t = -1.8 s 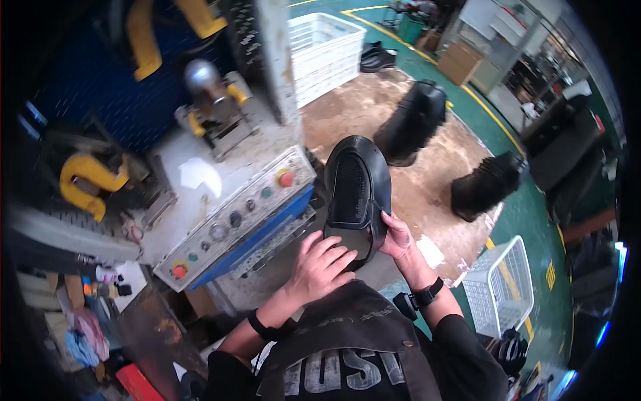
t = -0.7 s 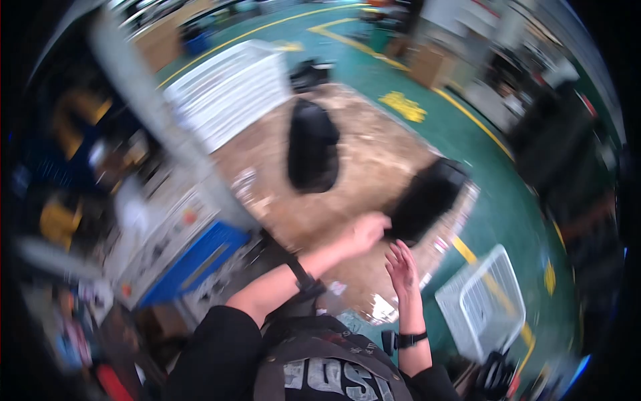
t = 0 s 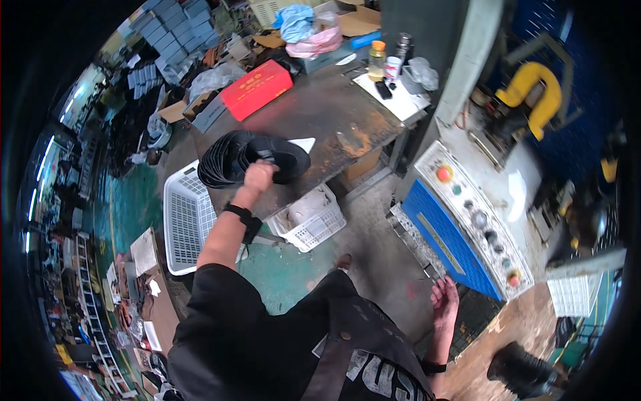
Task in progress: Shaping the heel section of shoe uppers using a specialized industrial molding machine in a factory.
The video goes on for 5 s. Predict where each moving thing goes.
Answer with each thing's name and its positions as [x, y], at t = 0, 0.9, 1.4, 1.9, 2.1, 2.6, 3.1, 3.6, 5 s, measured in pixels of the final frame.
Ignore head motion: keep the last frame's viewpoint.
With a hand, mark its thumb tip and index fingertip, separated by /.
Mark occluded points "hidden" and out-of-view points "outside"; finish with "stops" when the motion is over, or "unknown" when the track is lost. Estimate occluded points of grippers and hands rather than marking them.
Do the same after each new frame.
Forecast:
black leather shoe upper: [278, 158] [413, 116] [540, 170] [585, 248] [576, 235] [591, 255] [585, 240] [566, 238] [606, 201]
black leather shoe upper: hidden [374, 192] [367, 205] [360, 218] stops
black leather shoe upper: [521, 110] [521, 110] [521, 110] [521, 110] [521, 110] [521, 110] [521, 110] [521, 110] [513, 266]
left hand: [268, 176]/[276, 171] [373, 142]/[374, 143] [433, 223]/[438, 222] [606, 235]/[612, 226] [611, 186]/[607, 194] [605, 209]/[604, 210] [596, 236]/[602, 236] [520, 245]/[526, 242] [472, 300]/[494, 296]
right hand: [450, 284]/[447, 277] [441, 207]/[441, 199] [455, 236]/[462, 219] [602, 251]/[601, 245] [605, 218]/[600, 216] [560, 290]/[555, 273] [546, 253]/[537, 247] [548, 240]/[542, 244] [512, 295]/[507, 278]

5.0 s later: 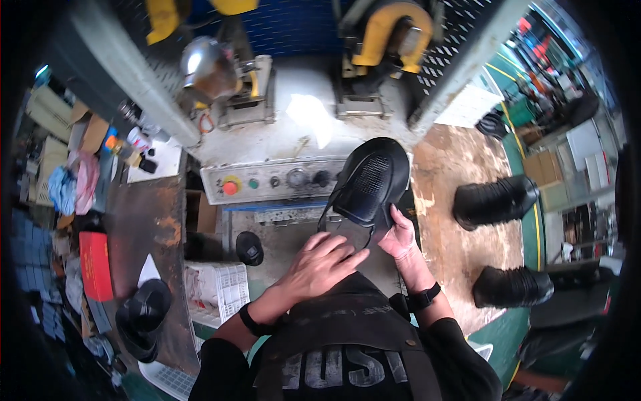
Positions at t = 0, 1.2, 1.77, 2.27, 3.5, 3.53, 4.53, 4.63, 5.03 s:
black leather shoe upper: [249, 248] [249, 248] [249, 248] [249, 252] [204, 230] [202, 211] [212, 105] [206, 104] [196, 101]
black leather shoe upper: [367, 188] [530, 288] stops
left hand: [351, 271]/[364, 252] [427, 238]/[429, 234] [277, 308]/[279, 304] [267, 265]/[267, 263] [174, 197]/[178, 165] [165, 171]/[176, 137] [199, 48]/[218, 51] [199, 51]/[217, 51] [193, 61]/[212, 57]
right hand: [395, 206]/[373, 200] [465, 244]/[459, 239] [361, 273]/[361, 275] [372, 263]/[373, 263] [239, 158]/[233, 156] [239, 134]/[233, 133] [275, 131]/[259, 129] [275, 124]/[260, 121] [277, 118]/[267, 115]

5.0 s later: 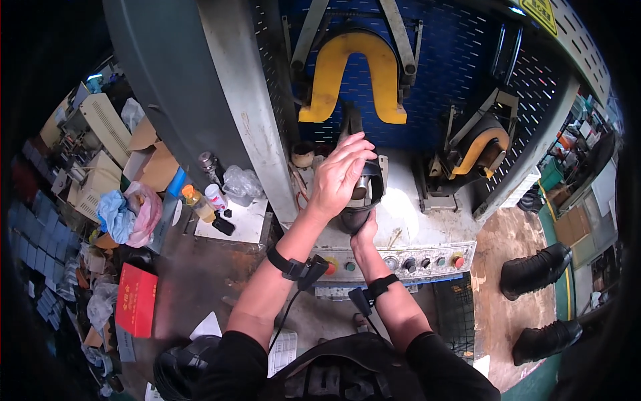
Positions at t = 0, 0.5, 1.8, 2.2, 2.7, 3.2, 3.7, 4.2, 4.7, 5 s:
black leather shoe upper: [485, 158] [485, 158] [485, 158] [485, 158] [514, 290] [554, 256] [558, 268] [554, 262] stops
black leather shoe upper: [359, 195] [370, 175] [353, 158] stops
black leather shoe upper: hidden hidden hidden hidden hidden hidden hidden hidden [201, 364] [210, 346]
left hand: [364, 160]/[371, 158] [318, 217]/[332, 206] [343, 269]/[353, 272] [470, 192]/[463, 174] [502, 288]/[514, 281] [524, 298]/[537, 293] [566, 254]/[574, 250] [466, 304]/[470, 299] [195, 368]/[187, 362] [193, 362]/[186, 349]
right hand: [375, 207]/[363, 202] [365, 179]/[366, 179] [365, 178]/[361, 183] [456, 276]/[447, 276] [516, 274]/[499, 278] [551, 281]/[550, 269] [570, 283]/[570, 278] [511, 298]/[510, 294] [369, 306]/[364, 305] [320, 332]/[314, 330]

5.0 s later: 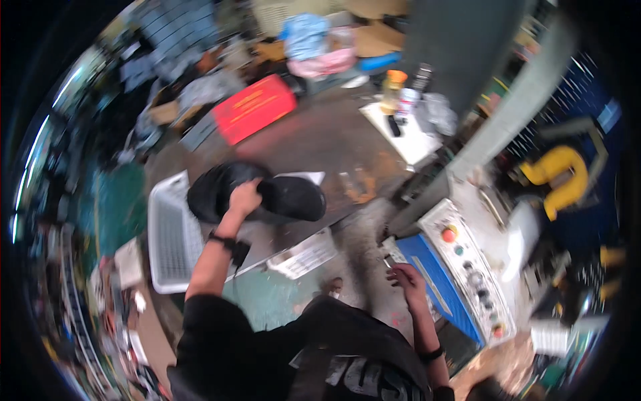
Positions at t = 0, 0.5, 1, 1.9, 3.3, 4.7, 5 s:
black leather shoe upper: [540, 181] [540, 181] [540, 181] [540, 181] [540, 181] outside hidden
black leather shoe upper: [285, 197] [466, 308] [553, 332] [551, 315] [560, 278] [579, 282] [579, 282]
left hand: [255, 196]/[260, 181] [427, 278]/[433, 275] [570, 325]/[576, 311] [588, 289]/[589, 286] [513, 241]/[518, 234] outside outside
right hand: [397, 272]/[394, 266] [436, 312]/[444, 304] [559, 340]/[558, 337] [531, 336]/[531, 322] [549, 274]/[542, 271] outside unknown

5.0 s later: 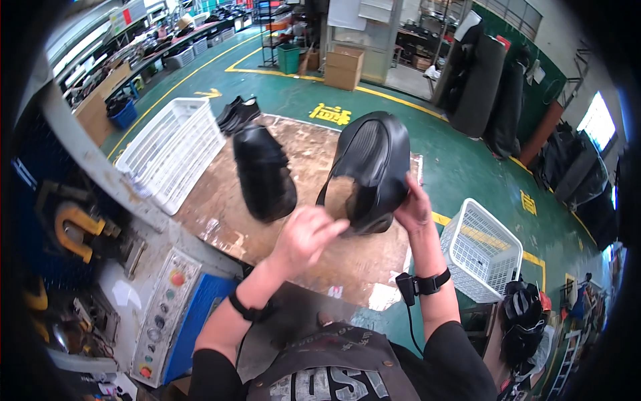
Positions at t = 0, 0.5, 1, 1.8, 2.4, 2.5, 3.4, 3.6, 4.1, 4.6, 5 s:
black leather shoe upper: [368, 172] [381, 165] stops
black leather shoe upper: hidden hidden hidden outside hidden hidden [68, 361] hidden hidden [73, 339] [78, 308]
left hand: [333, 238]/[344, 224] [382, 153]/[387, 135] [262, 343]/[260, 335] unknown
right hand: [409, 179]/[394, 167] [401, 247]/[391, 241] [302, 282]/[297, 282] outside outside outside [61, 311]/[65, 315] [81, 317]/[84, 325] [114, 320]/[114, 323] [95, 303]/[101, 296] [124, 297]/[129, 291]

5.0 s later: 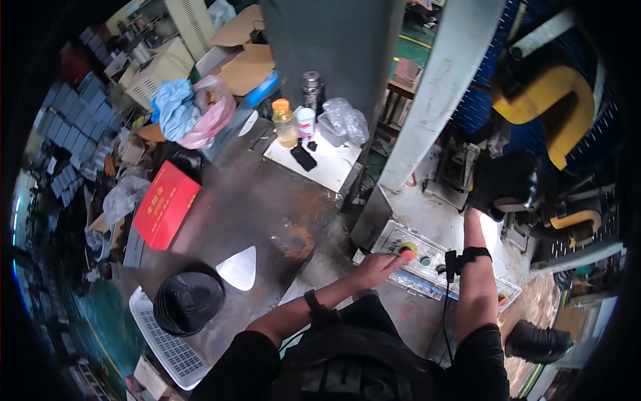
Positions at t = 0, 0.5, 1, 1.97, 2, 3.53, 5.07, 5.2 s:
black leather shoe upper: [573, 229] [573, 229] [573, 229] [569, 244] [571, 249] outside hidden hidden
black leather shoe upper: [504, 182] [489, 149] [487, 166] [494, 164] stops
left hand: [396, 259]/[399, 261] [374, 261]/[377, 266] [378, 270]/[381, 274] [548, 241]/[553, 231] [546, 250]/[551, 240] unknown
right hand: [463, 203]/[462, 202] [461, 153]/[469, 159] [468, 168]/[466, 175] [495, 340]/[491, 337] [498, 340]/[494, 337] unknown

